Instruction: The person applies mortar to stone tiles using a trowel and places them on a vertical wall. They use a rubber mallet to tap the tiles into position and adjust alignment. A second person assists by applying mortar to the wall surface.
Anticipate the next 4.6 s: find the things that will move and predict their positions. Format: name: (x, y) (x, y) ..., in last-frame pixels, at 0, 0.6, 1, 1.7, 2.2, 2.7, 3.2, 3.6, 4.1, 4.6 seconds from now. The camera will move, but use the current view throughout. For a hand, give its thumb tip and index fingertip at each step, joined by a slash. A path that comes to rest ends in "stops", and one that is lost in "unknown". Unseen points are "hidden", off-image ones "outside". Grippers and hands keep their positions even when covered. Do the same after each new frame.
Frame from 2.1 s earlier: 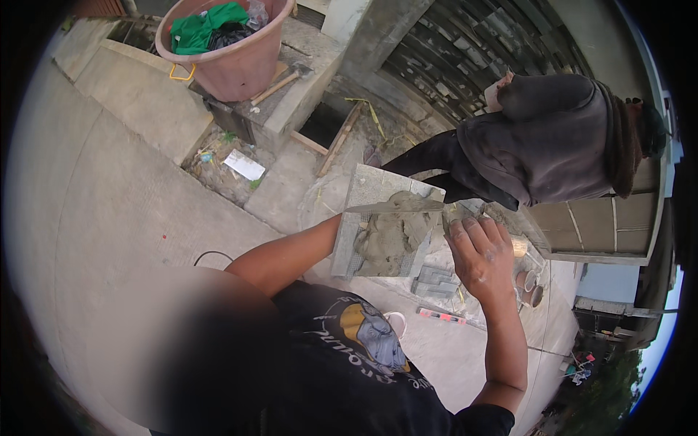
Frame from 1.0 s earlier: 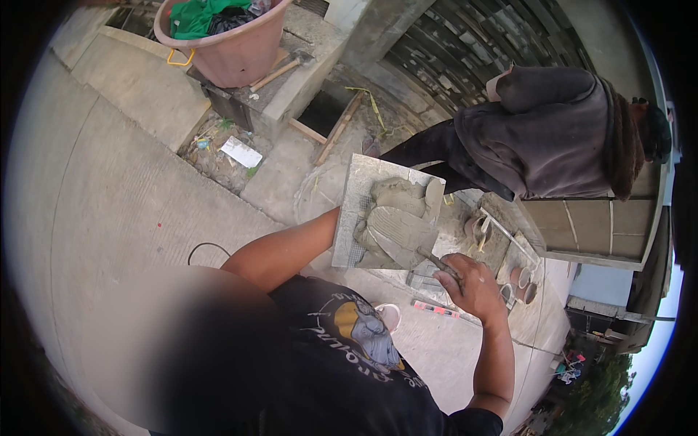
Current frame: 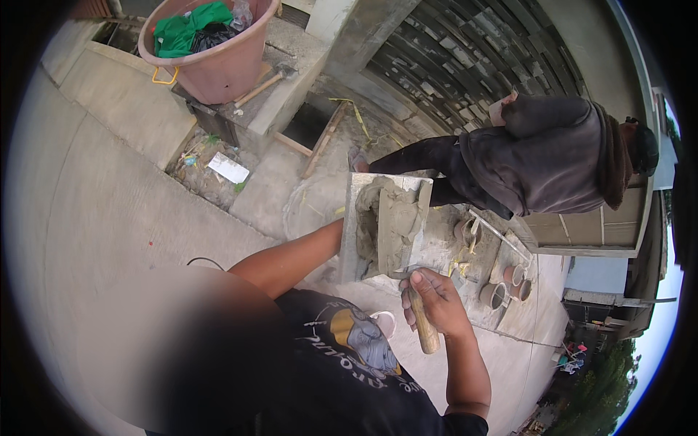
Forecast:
wooden-handled trowel: (401, 267) (435, 249) (433, 259) (398, 281) (424, 269) (435, 245) (428, 258) (461, 259) (450, 270) (400, 272)
right hand: (414, 274)/(405, 289) (440, 268)/(449, 267) (445, 267)/(447, 272) (414, 289)/(414, 296) (436, 292)/(444, 286) (438, 269)/(447, 263) (436, 276)/(440, 276) (467, 282)/(474, 276) (467, 281)/(471, 282) (424, 268)/(410, 286)

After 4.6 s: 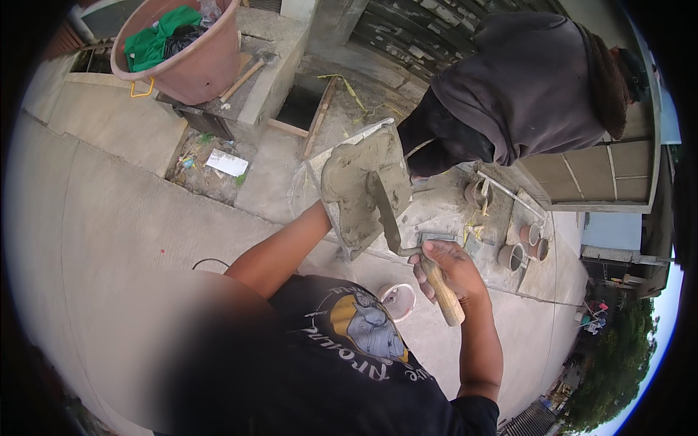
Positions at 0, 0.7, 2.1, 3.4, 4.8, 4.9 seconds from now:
short gray stone tile panel: (363, 187) (359, 193) (276, 183) outside outside outside
left hand: (367, 160)/(394, 163) (371, 157)/(398, 160) (278, 164)/(304, 159) outside unknown
right hand: (427, 242)/(415, 262) (414, 247)/(419, 249) (407, 259)/(406, 261) (463, 16)/(477, 10) unknown

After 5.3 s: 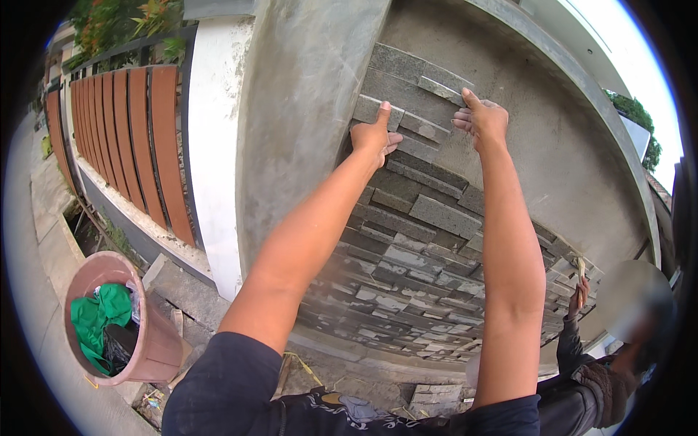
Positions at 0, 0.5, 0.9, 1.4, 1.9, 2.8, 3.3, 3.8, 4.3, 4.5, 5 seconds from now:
rubber mallet: (193, 367) (193, 367) (193, 367) (193, 367) (193, 367) (200, 366) (297, 330) (463, 160) (424, 148) (408, 150) (422, 158)
left hand: (389, 104)/(385, 131) (391, 108)/(384, 131) (417, 243)/(400, 255) (324, 368)/(308, 367) (262, 390)/(247, 392) (210, 359)/(201, 371) (267, 308)/(289, 324) (373, 156)/(374, 122) (368, 152)/(372, 121) (366, 153)/(370, 124) (375, 157)/(375, 114)
right hand: (464, 91)/(465, 104) (456, 93)/(471, 91) (403, 117)/(413, 76) (387, 71)/(415, 39) (351, 243)/(352, 227) (354, 418)/(355, 420) (297, 357)/(302, 354) (431, 205)/(434, 209) (414, 190)/(422, 198) (402, 186)/(413, 196) (407, 192)/(410, 202)

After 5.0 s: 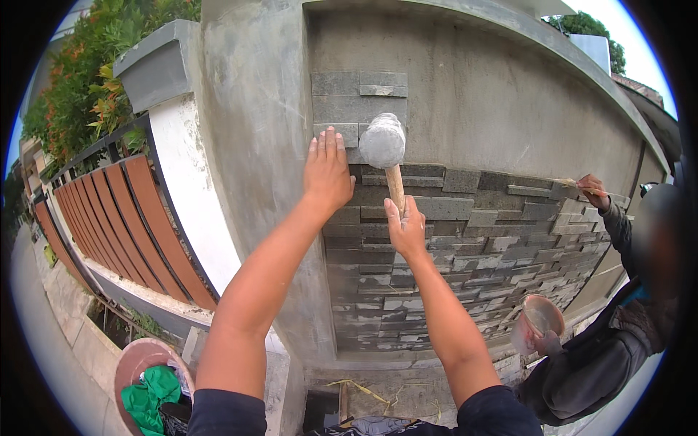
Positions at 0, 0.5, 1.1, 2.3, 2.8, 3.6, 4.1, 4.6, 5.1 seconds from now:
short gray stone tile panel: (359, 117) (344, 110) (348, 107) (359, 117) (357, 119) (365, 119) (365, 119) (365, 119) hidden
rubber mallet: (389, 163) (380, 151) (341, 162) (381, 171) (409, 162) (350, 170) (350, 332) outside outside
left hand: (349, 177)/(334, 138) (331, 180)/(324, 136) (329, 185)/(318, 143) (352, 191)/(333, 149) (352, 210)/(336, 164) outside (307, 433)/(308, 431) (293, 406)/(284, 406) (393, 400)/(387, 398)
right hand: (388, 200)/(396, 207) (385, 190)/(393, 200) (357, 200)/(366, 208) (386, 206)/(376, 220) (409, 196)/(398, 216) (361, 198)/(374, 205) (360, 351)/(370, 355) outside outside

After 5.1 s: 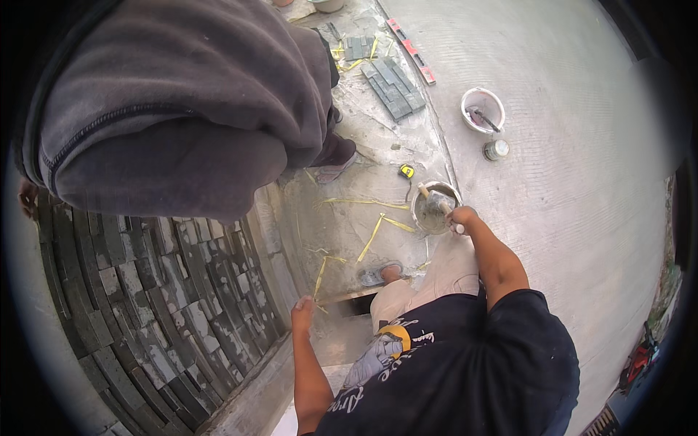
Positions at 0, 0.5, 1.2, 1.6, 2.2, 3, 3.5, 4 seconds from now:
rubber mallet: (445, 213) (444, 149) (454, 149) stops
long gray stone tile panel: (393, 87) (393, 87) (393, 97) (387, 92) (422, 153) (359, 250) (371, 234) (380, 232)
left hand: (308, 299)/(309, 298) (447, 289)/(433, 294) (436, 221)/(433, 224) (413, 235)/(407, 236) (398, 191)/(400, 187) (361, 253)/(355, 255) (385, 250)/(377, 248) (400, 243)/(395, 238)
right hand: (446, 215)/(444, 217) (462, 165)/(464, 163) (399, 106)/(414, 91) (399, 98)/(405, 94) (437, 128)/(433, 130) (437, 165)/(444, 165) (437, 169)/(439, 166) (432, 205)/(430, 202)

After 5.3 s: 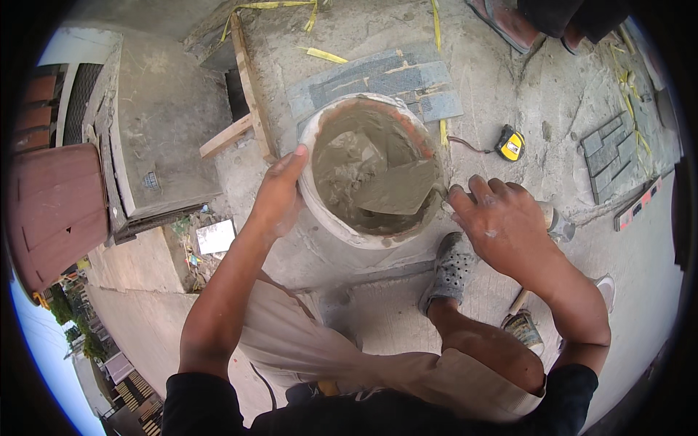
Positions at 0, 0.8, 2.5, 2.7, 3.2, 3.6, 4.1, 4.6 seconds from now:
wooden-handled trowel: (425, 187) (380, 162) (394, 95) (394, 84) (388, 105) (376, 109) (389, 113) (377, 101)
mortar bucket: (373, 169) (344, 188) (318, 212) (318, 217) (309, 229) (312, 233) (313, 235) (313, 240)
left hand: (303, 149)/(322, 151) (308, 176)/(321, 191) (267, 204)/(280, 215) (269, 218)/(274, 232) (269, 231)/(265, 243) (280, 239)/(276, 247) (293, 243)/(290, 248) (299, 248)/(299, 250)
right hand: (468, 219)/(463, 199) (387, 177)/(387, 161) (407, 112)/(407, 96) (410, 104)/(415, 95) (388, 106)/(398, 100) (371, 110)/(382, 107) (381, 116)/(390, 107) (368, 103)/(381, 110)

